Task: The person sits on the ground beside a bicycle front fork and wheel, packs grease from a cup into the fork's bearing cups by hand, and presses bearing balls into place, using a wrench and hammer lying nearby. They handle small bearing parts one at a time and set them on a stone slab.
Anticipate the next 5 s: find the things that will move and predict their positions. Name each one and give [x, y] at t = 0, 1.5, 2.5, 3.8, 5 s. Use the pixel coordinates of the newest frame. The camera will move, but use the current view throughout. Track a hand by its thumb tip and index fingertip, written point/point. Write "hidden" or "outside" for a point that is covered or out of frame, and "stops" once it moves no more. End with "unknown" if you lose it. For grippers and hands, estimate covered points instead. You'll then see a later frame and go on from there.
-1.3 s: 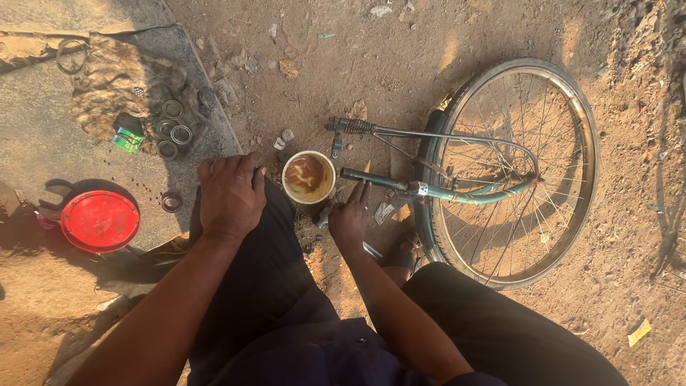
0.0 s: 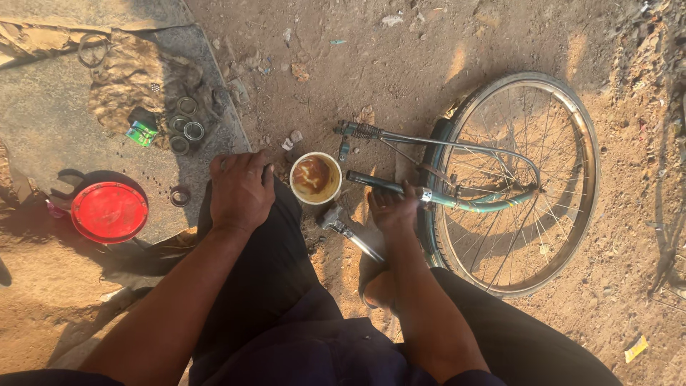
red plastic lid: [109, 211] [109, 211] [109, 211] [315, 178] [145, 95]
steel bearing cup: hidden [250, 159] hidden hidden [75, 107]
left hand: [270, 169]/[264, 153] [259, 166]/[250, 152] [244, 143]/[229, 129] [307, 213]/[310, 203] [151, 82]/[82, 68]
right hand: [408, 180]/[388, 182] [390, 192]/[397, 186] [423, 156]/[410, 162] [515, 241]/[528, 227] [478, 234]/[490, 219]

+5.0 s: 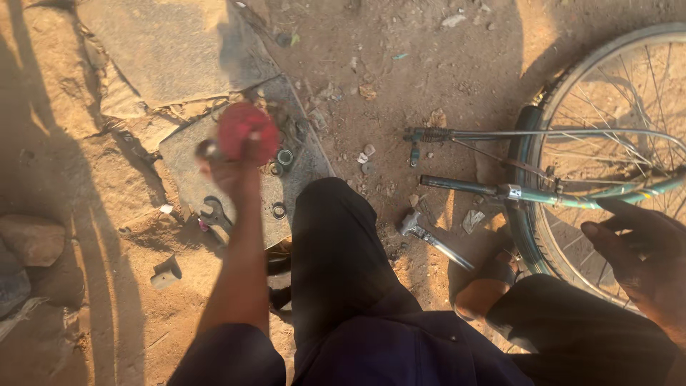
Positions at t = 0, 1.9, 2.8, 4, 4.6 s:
red plastic lid: [248, 133] hidden [190, 173] stops
steel bearing cup: [208, 150] hidden [284, 196] hidden hidden
left hand: [252, 123]/[212, 123] [280, 141]/[250, 125] [295, 188]/[289, 193] [261, 141]/[258, 143] [284, 170]/[271, 166]
right hand: [586, 229]/[606, 210] [534, 231]/[543, 204] [520, 218]/[523, 187] [510, 240]/[511, 199] [491, 270]/[481, 220]

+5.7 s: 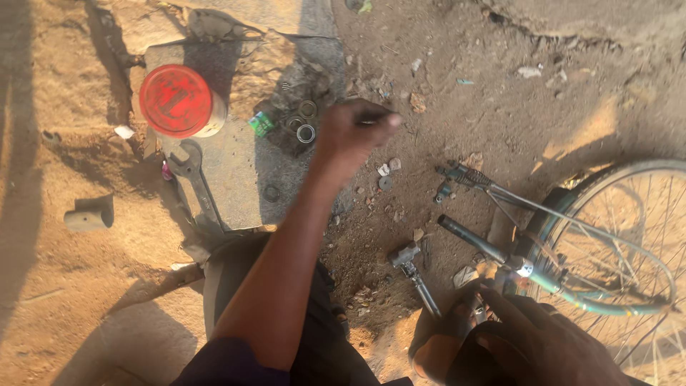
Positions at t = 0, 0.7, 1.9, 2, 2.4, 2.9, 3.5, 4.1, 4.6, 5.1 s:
steel bearing cup: [368, 118] hidden [390, 113] [392, 116] [360, 120] [351, 125] [368, 111] [353, 121] [287, 94] [321, 96]
small green packet: [260, 123] hidden [284, 179] [285, 178] [291, 175] stops
left hand: [395, 119]/[387, 115] [219, 75]/[252, 76] [408, 104]/[407, 109] [411, 109]/[409, 114] [379, 110]/[379, 110] [370, 113]/[369, 112] [388, 100]/[384, 97] [374, 111]/[369, 105] [296, 73]/[298, 73] [356, 60]/[392, 85]
right hand: [485, 344]/[482, 292] [277, 119]/[282, 116] [281, 176]/[276, 158] [261, 168]/[255, 156] [235, 156]/[224, 146] [222, 162]/[213, 150] [245, 147]/[234, 144] [228, 168]/[217, 157] [251, 140]/[248, 125] [365, 154]/[367, 130]

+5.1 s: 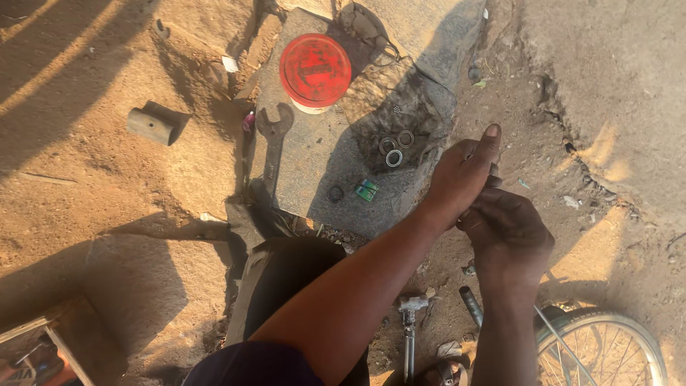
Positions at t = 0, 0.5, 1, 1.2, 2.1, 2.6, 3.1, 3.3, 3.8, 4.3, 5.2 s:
steel bearing cup: [453, 143] [468, 157] [481, 168] [473, 169] [437, 152] [436, 150] [460, 180] [466, 194] [467, 184] [535, 232] [487, 186]
left hand: [493, 131]/[496, 163] [512, 153]/[515, 183] [516, 152]/[496, 170] [506, 156]/[486, 168] [463, 146]/[447, 147] [441, 168]/[444, 131] [461, 201]/[472, 169] [463, 212]/[482, 182] [465, 209]/[481, 174] [532, 256]/[552, 211] [490, 206]/[493, 170]
right hand: [466, 211]/[481, 192] [481, 238]/[503, 214] [471, 232]/[486, 222] [462, 231]/[473, 221] [434, 202]/[435, 191] [458, 202]/[455, 193] [485, 210]/[481, 199] [474, 212]/[481, 197] [477, 206]/[473, 197] [391, 117]/[385, 100] [420, 115]/[420, 107]

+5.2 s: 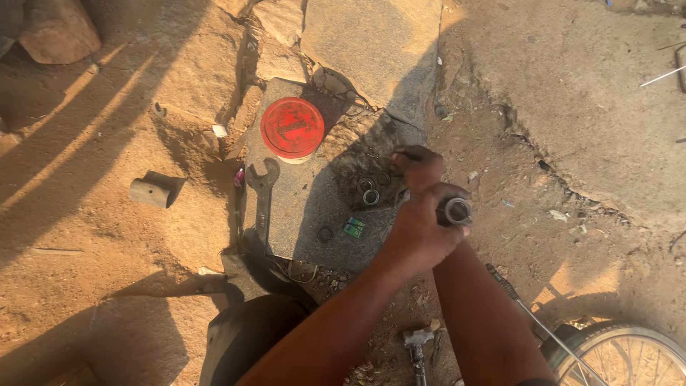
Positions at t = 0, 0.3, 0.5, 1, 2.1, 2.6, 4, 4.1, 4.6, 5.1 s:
steel bearing cup: [458, 210] [439, 199] [430, 206] [421, 226] [426, 224] [423, 219] [397, 158] [401, 160] [402, 161] [394, 165]
left hand: [463, 228]/[461, 195] [438, 216]/[442, 182] [433, 223]/[438, 193] [414, 243]/[427, 209] [426, 242]/[432, 210] [423, 236]/[429, 205] [410, 172]/[398, 149] [414, 172]/[400, 149] [414, 175]/[405, 147] [396, 181]/[396, 148]
right hand: [395, 154]/[394, 147] [447, 225]/[439, 215] [462, 239]/[455, 226] [439, 234]/[434, 225] [442, 230]/[443, 222] [441, 229]/[441, 218] [410, 157]/[394, 139] [415, 171]/[402, 148] [404, 147]/[390, 135] [414, 159]/[413, 149]

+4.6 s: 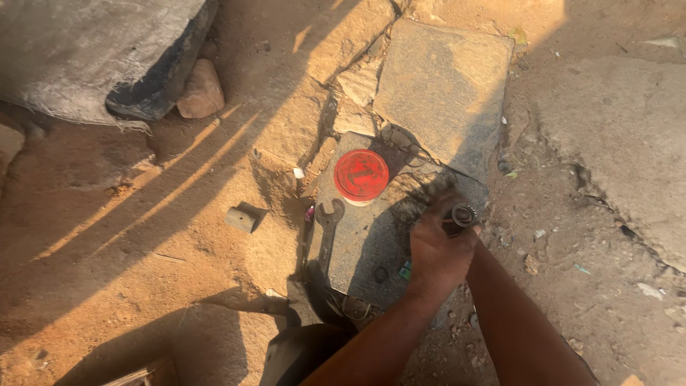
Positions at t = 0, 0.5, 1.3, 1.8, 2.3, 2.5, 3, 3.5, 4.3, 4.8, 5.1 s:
steel bearing cup: [463, 214] [455, 218] [449, 220] [428, 196] [432, 197] [433, 198] [435, 198] [430, 197] [453, 216] [449, 233] [451, 235]
left hand: [475, 229]/[467, 202] [456, 233]/[458, 201] [449, 228]/[452, 197] [440, 210]/[424, 180] [441, 211]/[427, 180] [441, 211]/[427, 182] [445, 212]/[430, 182] [442, 210]/[425, 180] [457, 233]/[451, 198] [451, 243]/[452, 216] [453, 247]/[453, 220]
right hand: [466, 201]/[453, 188] [476, 213]/[475, 203] [474, 223]/[469, 213] [438, 197]/[440, 197] [431, 206]/[433, 218] [428, 205]/[439, 194] [434, 222]/[445, 210] [436, 203]/[445, 202] [488, 226]/[481, 217] [485, 249]/[470, 227] [503, 231]/[474, 229]

